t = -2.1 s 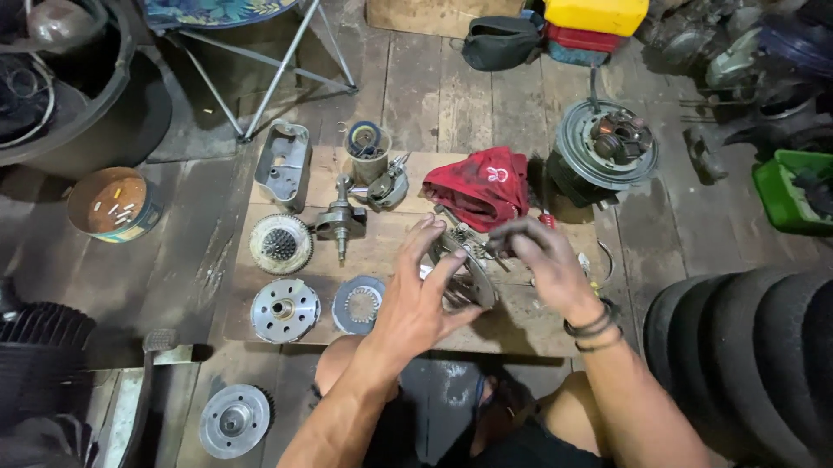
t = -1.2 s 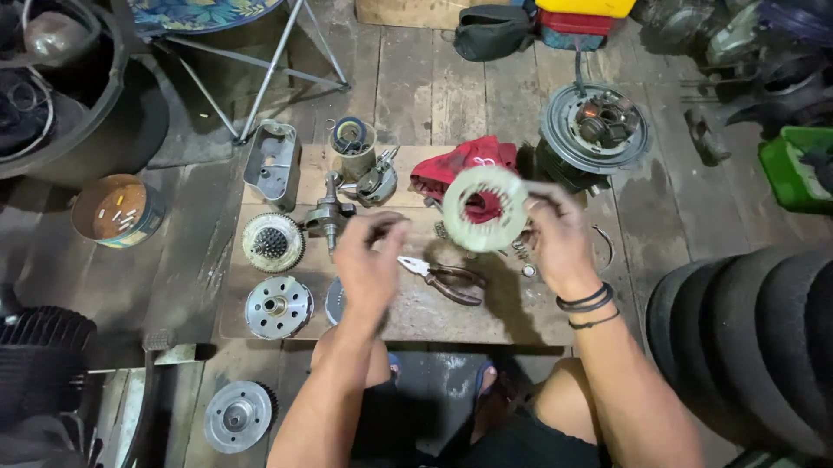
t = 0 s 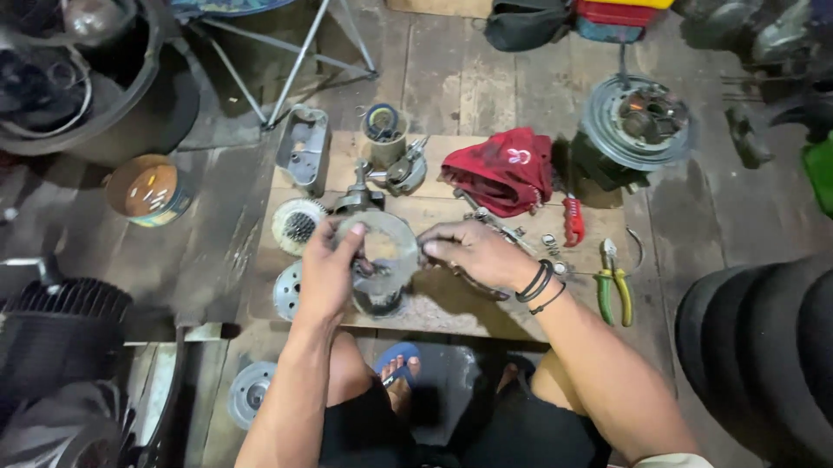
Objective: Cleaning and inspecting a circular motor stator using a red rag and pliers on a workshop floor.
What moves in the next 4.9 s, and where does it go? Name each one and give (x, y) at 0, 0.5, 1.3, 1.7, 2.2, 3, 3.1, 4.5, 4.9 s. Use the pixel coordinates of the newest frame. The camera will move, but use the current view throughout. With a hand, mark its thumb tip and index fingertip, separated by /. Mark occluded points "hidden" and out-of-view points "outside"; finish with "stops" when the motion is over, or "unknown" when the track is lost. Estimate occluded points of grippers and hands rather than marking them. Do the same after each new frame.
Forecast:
toothed steel clutch plate: (377, 252) (203, 302) (105, 352) (35, 453) (126, 368) (272, 223) (270, 223) (343, 253) (434, 255)
small curved metal housing: (406, 174) (406, 174) (406, 174) (406, 174) (406, 174) (410, 172) (418, 174) (431, 190) (431, 190)
left hand: (357, 228)/(356, 225) (163, 298)/(162, 299) (72, 367)/(64, 366) outside (82, 376)/(86, 376) (259, 229)/(254, 227) (255, 229)/(248, 227) (323, 238)/(319, 228) (418, 237)/(413, 233)
right hand: (432, 245)/(420, 247) (446, 203)/(445, 193) (374, 197)/(375, 189) (351, 213)/(351, 205) (424, 201)/(426, 196) (413, 172)/(430, 160) (422, 171)/(437, 160) (623, 223)/(621, 207) (758, 323)/(759, 307)

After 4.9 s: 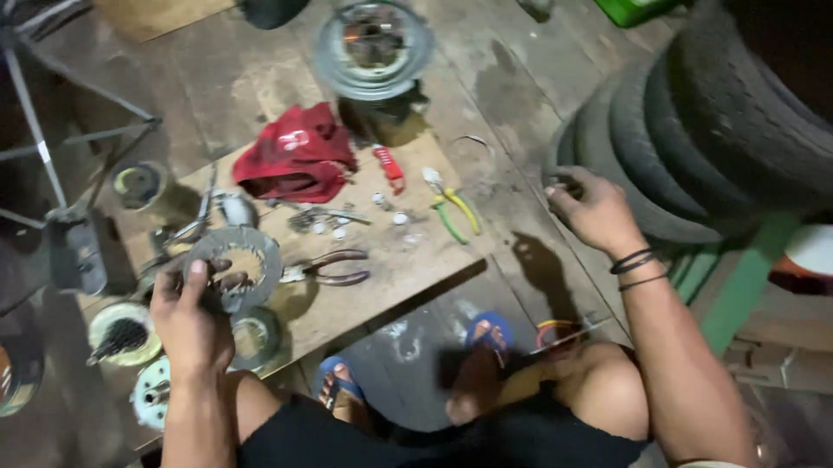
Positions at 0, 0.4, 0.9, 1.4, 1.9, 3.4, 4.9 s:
toothed steel clutch plate: (234, 269) (389, 218) (406, 200) (546, 276) (546, 274) (264, 239) (271, 236)
thin metal rod tool: (569, 337) (569, 337) (569, 337) (569, 337) (569, 337) (360, 264) (371, 262)
left hand: (200, 261)/(197, 259) (357, 203)/(355, 204) (382, 178)/(379, 176) (543, 254)/(517, 245) (530, 253)/(529, 249) (223, 192)/(229, 210) (205, 214)/(218, 216)
right hand: (551, 194)/(553, 177) (600, 238)/(600, 225) (633, 265)/(636, 261) (592, 340)/(596, 347) (566, 343)/(567, 350) (361, 260)/(357, 237) (356, 258)/(342, 231)

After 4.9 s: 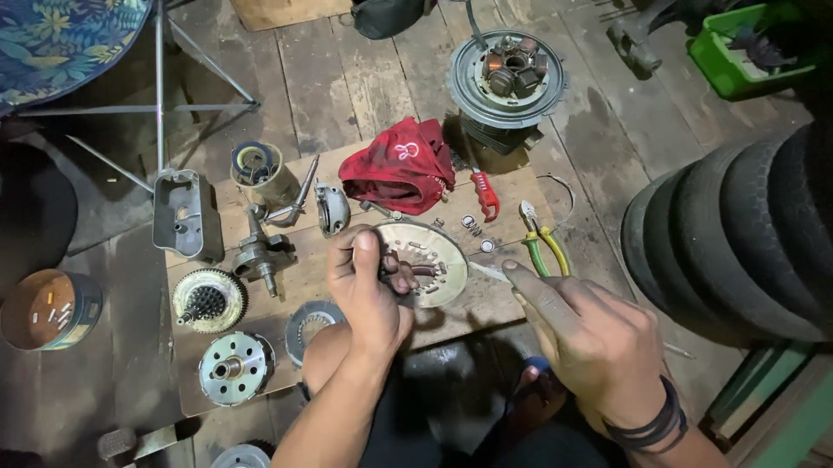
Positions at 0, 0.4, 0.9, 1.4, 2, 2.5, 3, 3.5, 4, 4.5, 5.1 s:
toothed steel clutch plate: (419, 264) (410, 262) (416, 262) (420, 261) (419, 268) (402, 260) (427, 270) (431, 275) (439, 279) (442, 279) (441, 267)
thin metal rod tool: (573, 307) (563, 300) (565, 283) (570, 287) (571, 293) (564, 325) (539, 286) (535, 278) (533, 274) (534, 268) (535, 277)
left hand: (365, 238)/(372, 240) (356, 245)/(361, 248) (363, 242)/(367, 245) (367, 240)/(371, 243) (368, 245)/(371, 251) (357, 237)/(363, 244) (373, 234)/(385, 254) (374, 236)/(389, 258) stops
right hand: (525, 297)/(513, 269) (527, 289)/(503, 267) (515, 275)/(501, 260) (511, 273)/(510, 269) (505, 271)/(523, 291) (506, 315)/(502, 308) (497, 297)/(507, 286) (489, 280)/(494, 264) (507, 263)/(494, 271) (493, 271)/(490, 266) (486, 278)/(495, 265)

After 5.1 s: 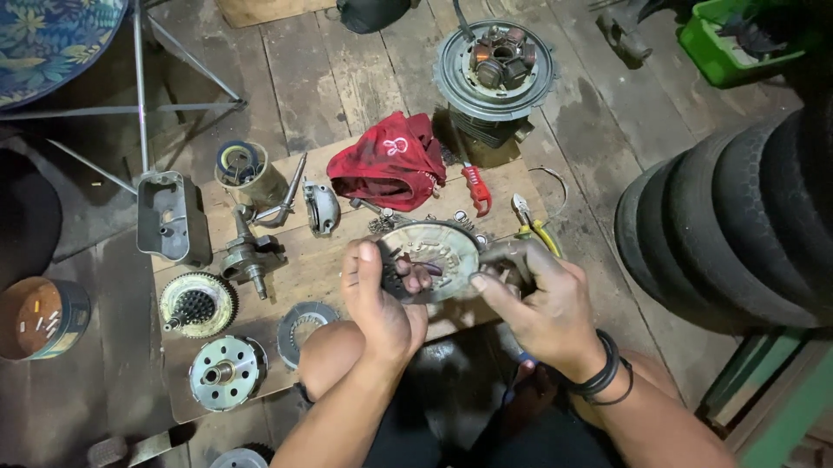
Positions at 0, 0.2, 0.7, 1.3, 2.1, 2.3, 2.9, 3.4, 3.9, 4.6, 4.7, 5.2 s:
toothed steel clutch plate: (429, 263) (426, 256) (440, 255) (489, 263) (584, 231) (570, 237) (584, 232) (573, 233) (544, 246) (553, 249) (557, 248) (565, 246)
dark segmented friction ring: (437, 259) (437, 256) (437, 251) (442, 259) (457, 278) (459, 275) (464, 279) (472, 284) (475, 276) (498, 292) (502, 294) (506, 288)
thin metal rod tool: (526, 270) (519, 267) (515, 251) (559, 283) (646, 257) (634, 254) (617, 259) (609, 260) (578, 256) (591, 268) (595, 267) (600, 267)
left hand: (365, 243)/(378, 257) (369, 242)/(379, 257) (406, 238)/(405, 236) (406, 219)/(407, 215) (467, 294)/(456, 289) (473, 296)/(462, 298) (474, 299)/(464, 299) (478, 298)/(469, 290) (435, 236)/(443, 250) (434, 242)/(462, 257) (436, 246)/(467, 259) (456, 249)/(475, 248)
right hand: (476, 273)/(484, 259) (475, 276)/(483, 252) (469, 262)/(487, 236) (517, 252)/(523, 248) (630, 219)/(631, 225) (603, 229)/(611, 230) (587, 238)/(603, 210) (561, 254)/(585, 197) (536, 264)/(550, 212) (545, 251)/(563, 210) (551, 250)/(570, 210) (556, 244)/(581, 203)

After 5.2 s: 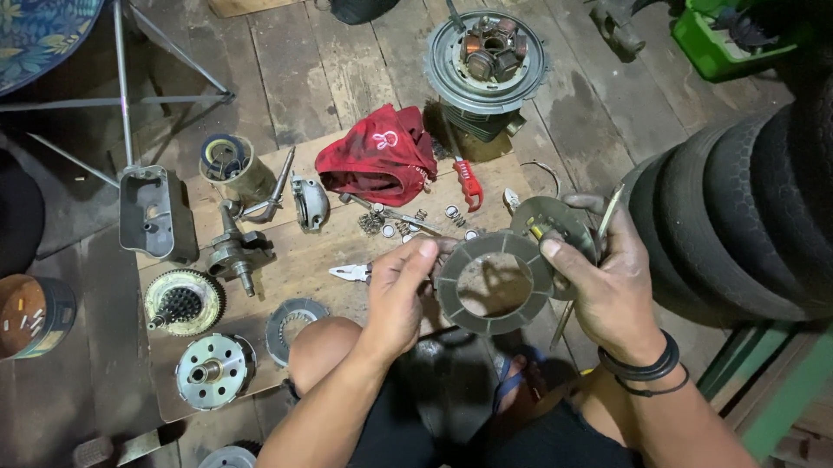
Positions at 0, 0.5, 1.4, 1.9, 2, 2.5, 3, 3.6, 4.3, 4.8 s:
toothed steel clutch plate: (554, 241) (560, 238) (505, 286) (383, 320) (382, 315) (379, 283) (372, 265) (340, 242) (325, 231) (320, 263)
dark segmented friction ring: (495, 283) (499, 276) (204, 359) (300, 330) (299, 330) (293, 333) hidden hidden hidden (295, 335)
thin metal rod tool: (590, 261) (596, 259) (561, 273) (450, 307) (455, 311) (459, 288) (460, 275) (419, 287) (435, 292) (423, 297)
left hand: (443, 244)/(463, 242) (459, 249)/(463, 236) (162, 380)/(154, 367) (282, 337)/(276, 334) (281, 338)/(273, 334) (289, 342)/(270, 338) (339, 296)/(319, 247) (295, 261)/(307, 243) (305, 276)/(297, 239) (274, 260)/(293, 255)
right hand: (545, 239)/(570, 197) (550, 235)/(578, 196) (521, 253)/(521, 247) (413, 298)/(413, 285) (412, 287)/(409, 279) (415, 262)/(405, 255) (423, 246)/(413, 232) (408, 291)/(407, 282) (401, 305)/(407, 311) (386, 239)/(400, 226)

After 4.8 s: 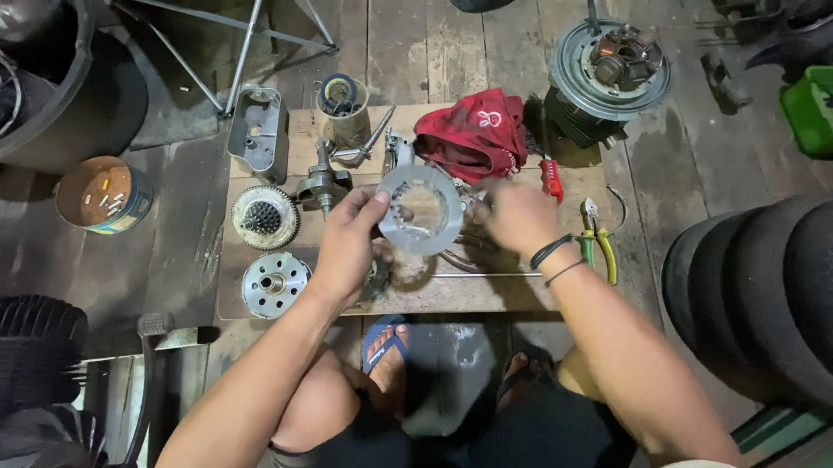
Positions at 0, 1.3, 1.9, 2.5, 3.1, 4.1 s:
toothed steel clutch plate: (419, 211) (376, 168) (484, 238) (548, 230) (510, 190) (505, 194)
red rag: (474, 134) (628, 112) (682, 347) (567, 293) (535, 240) (525, 237)
left hand: (383, 194)/(395, 197) (334, 169)/(344, 165) (433, 232)/(440, 215) (497, 237)/(490, 220) (462, 192)/(462, 178) (459, 201)/(460, 183)
right hand: (470, 210)/(484, 203) (624, 71)/(655, 61) (597, 274)/(658, 222) (577, 232)/(587, 218) (524, 203)/(536, 178) (536, 203)/(545, 202)

